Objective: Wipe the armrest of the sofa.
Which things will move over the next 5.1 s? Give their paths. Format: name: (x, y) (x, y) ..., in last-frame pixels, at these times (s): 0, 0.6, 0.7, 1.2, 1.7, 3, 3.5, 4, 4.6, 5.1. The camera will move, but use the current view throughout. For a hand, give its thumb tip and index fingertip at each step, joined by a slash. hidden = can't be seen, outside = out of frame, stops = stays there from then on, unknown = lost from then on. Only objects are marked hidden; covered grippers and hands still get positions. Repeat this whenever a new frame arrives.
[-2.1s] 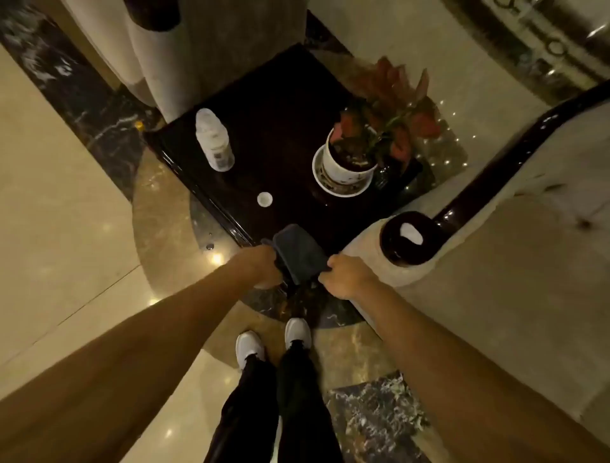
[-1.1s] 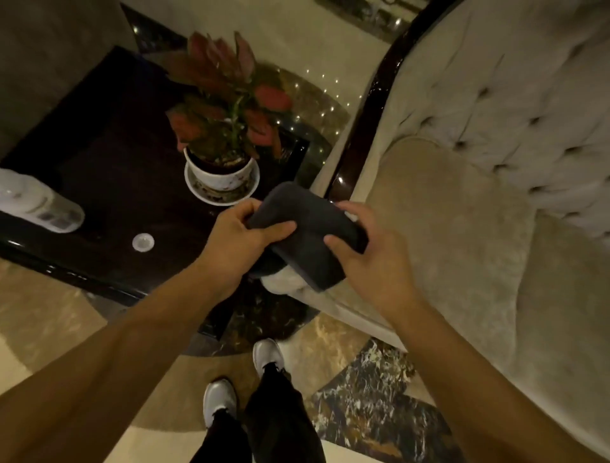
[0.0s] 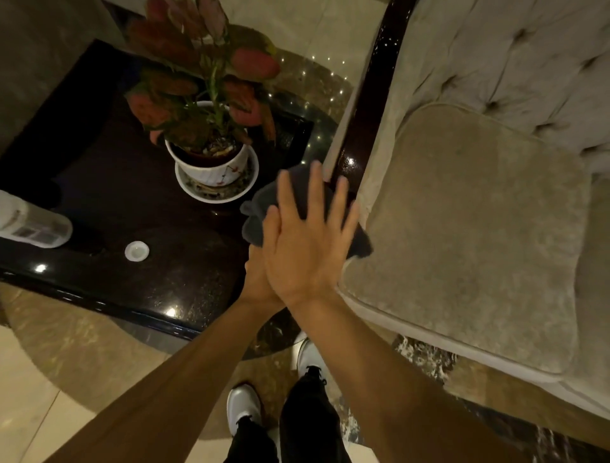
dark grey cloth: (300, 205) (285, 205) (305, 176) (324, 150) (369, 6) outside outside outside outside outside
left hand: (305, 253)/(295, 221) (304, 268)/(288, 240) (316, 264)/(290, 211) (347, 241)/(312, 174) (399, 78)/(367, 11) outside outside outside outside outside
right hand: (272, 209)/(281, 177) (287, 207)/(277, 198) (321, 179)/(311, 167) (326, 158)/(321, 151) (393, 0)/(375, 7) outside outside outside outside outside

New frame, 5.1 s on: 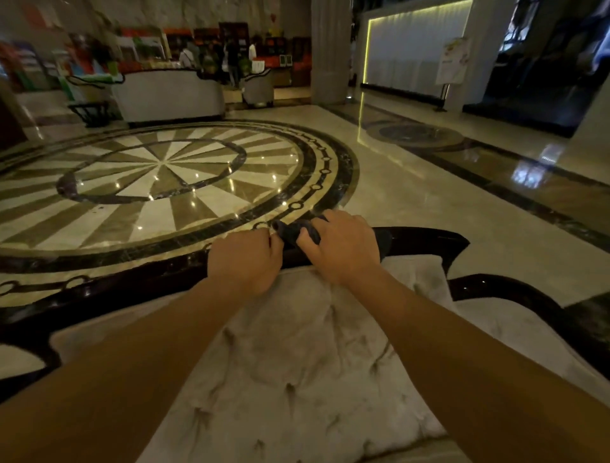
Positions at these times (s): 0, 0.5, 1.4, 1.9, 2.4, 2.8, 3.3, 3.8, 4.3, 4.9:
dark grey cloth: (315, 234) (415, 227) (474, 271) outside outside outside outside outside outside outside
left hand: (279, 231)/(269, 251) (395, 226)/(381, 229) (457, 275)/(448, 275) outside outside outside outside outside outside outside
right hand: (305, 226)/(317, 240) (408, 217)/(413, 236) (480, 271)/(477, 279) outside outside outside outside outside outside outside

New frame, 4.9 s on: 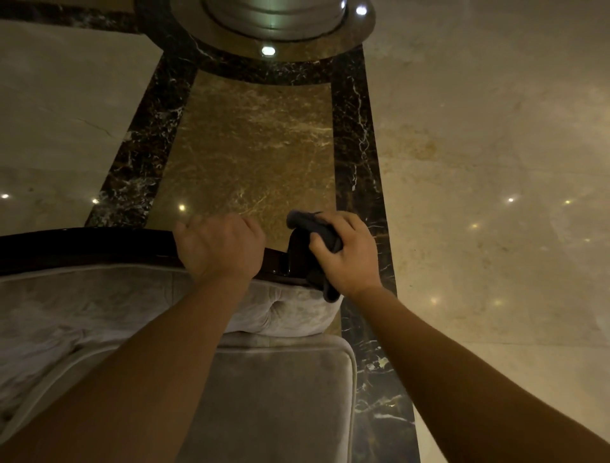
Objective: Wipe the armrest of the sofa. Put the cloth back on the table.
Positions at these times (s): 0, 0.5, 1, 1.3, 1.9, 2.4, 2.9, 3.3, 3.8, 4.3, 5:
dark grey cloth: (317, 243) (310, 236) (305, 246) (282, 264) (327, 277) outside hidden hidden hidden hidden hidden
left hand: (241, 214)/(234, 250) (243, 214)/(236, 248) (243, 217)/(236, 250) (241, 216)/(233, 250) (250, 241)/(230, 236) unknown
right hand: (315, 234)/(316, 217) (301, 223)/(314, 212) (306, 241)/(310, 224) (270, 234)/(280, 239) (338, 243)/(356, 250) outside unknown

